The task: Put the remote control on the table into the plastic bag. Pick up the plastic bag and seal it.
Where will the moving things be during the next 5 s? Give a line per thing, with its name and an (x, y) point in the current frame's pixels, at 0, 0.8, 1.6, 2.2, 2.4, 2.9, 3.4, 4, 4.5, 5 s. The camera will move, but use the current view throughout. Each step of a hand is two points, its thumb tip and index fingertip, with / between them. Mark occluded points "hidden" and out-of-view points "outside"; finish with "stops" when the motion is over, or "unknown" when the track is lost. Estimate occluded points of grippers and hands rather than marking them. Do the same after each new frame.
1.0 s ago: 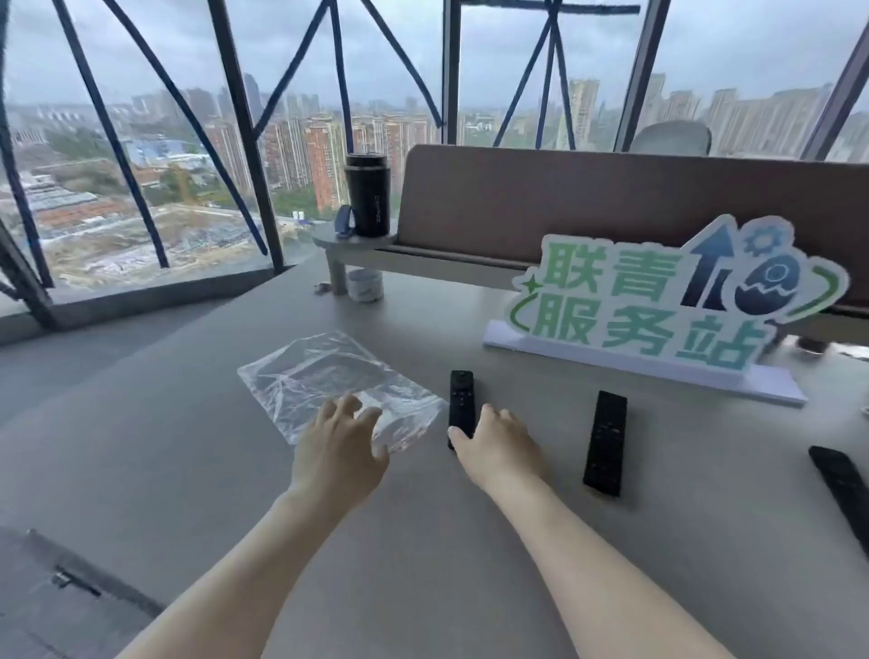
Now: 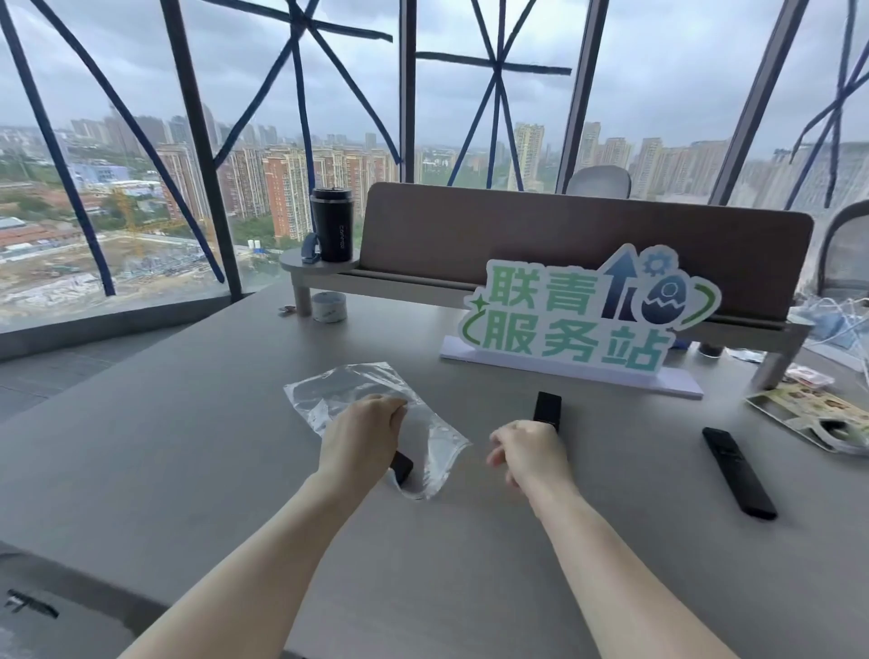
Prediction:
clear plastic zip bag: (377, 424) (398, 438) (444, 448) (425, 450) (429, 451) (465, 422) (573, 420) (595, 414) (589, 426) (566, 425)
black remote control: (546, 424) (532, 488) hidden hidden hidden hidden hidden hidden hidden hidden
black remote control: (739, 473) (739, 473) (724, 466) (475, 485) (472, 487) hidden hidden hidden hidden hidden
left hand: (397, 403)/(405, 411) (457, 408)/(456, 427) (506, 421)/(511, 420) (481, 421)/(471, 441) (482, 415)/(470, 433) (401, 401)/(402, 411) (472, 339)/(463, 328) (546, 302)/(551, 312) (549, 304)/(551, 306) (527, 277)/(530, 285)
right hand: (505, 435)/(492, 444) (566, 492)/(570, 526) (723, 488)/(736, 504) (554, 470)/(545, 474) (512, 470)/(513, 455) (559, 359)/(546, 354) (646, 278)/(636, 279) (571, 305)/(573, 288) (565, 302)/(570, 311) (547, 273)/(545, 284)

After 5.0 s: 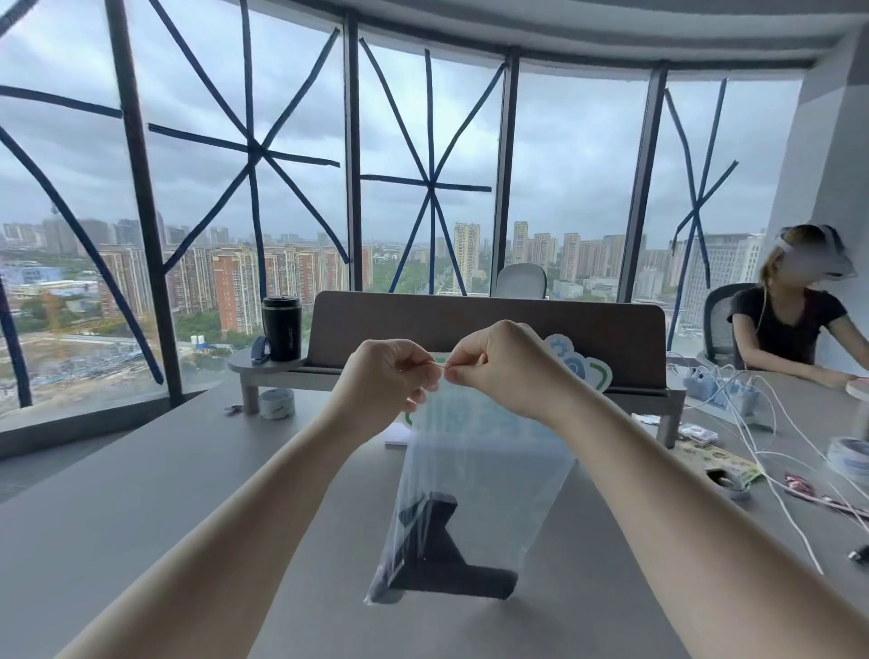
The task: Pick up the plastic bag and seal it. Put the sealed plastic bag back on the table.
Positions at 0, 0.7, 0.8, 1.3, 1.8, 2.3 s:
clear plastic zip bag: (468, 489) (416, 463) (402, 461) (339, 464) (284, 390) (240, 481)
left hand: (432, 374)/(434, 380) (362, 345)/(371, 354) (343, 345)/(352, 353) (265, 356)/(273, 358) (212, 349)/(215, 348) (168, 489)/(175, 499)
right hand: (443, 371)/(443, 379) (485, 363)/(485, 378) (483, 368)/(485, 382) (405, 361)/(439, 378) (320, 351)/(331, 360) (273, 483)/(281, 491)

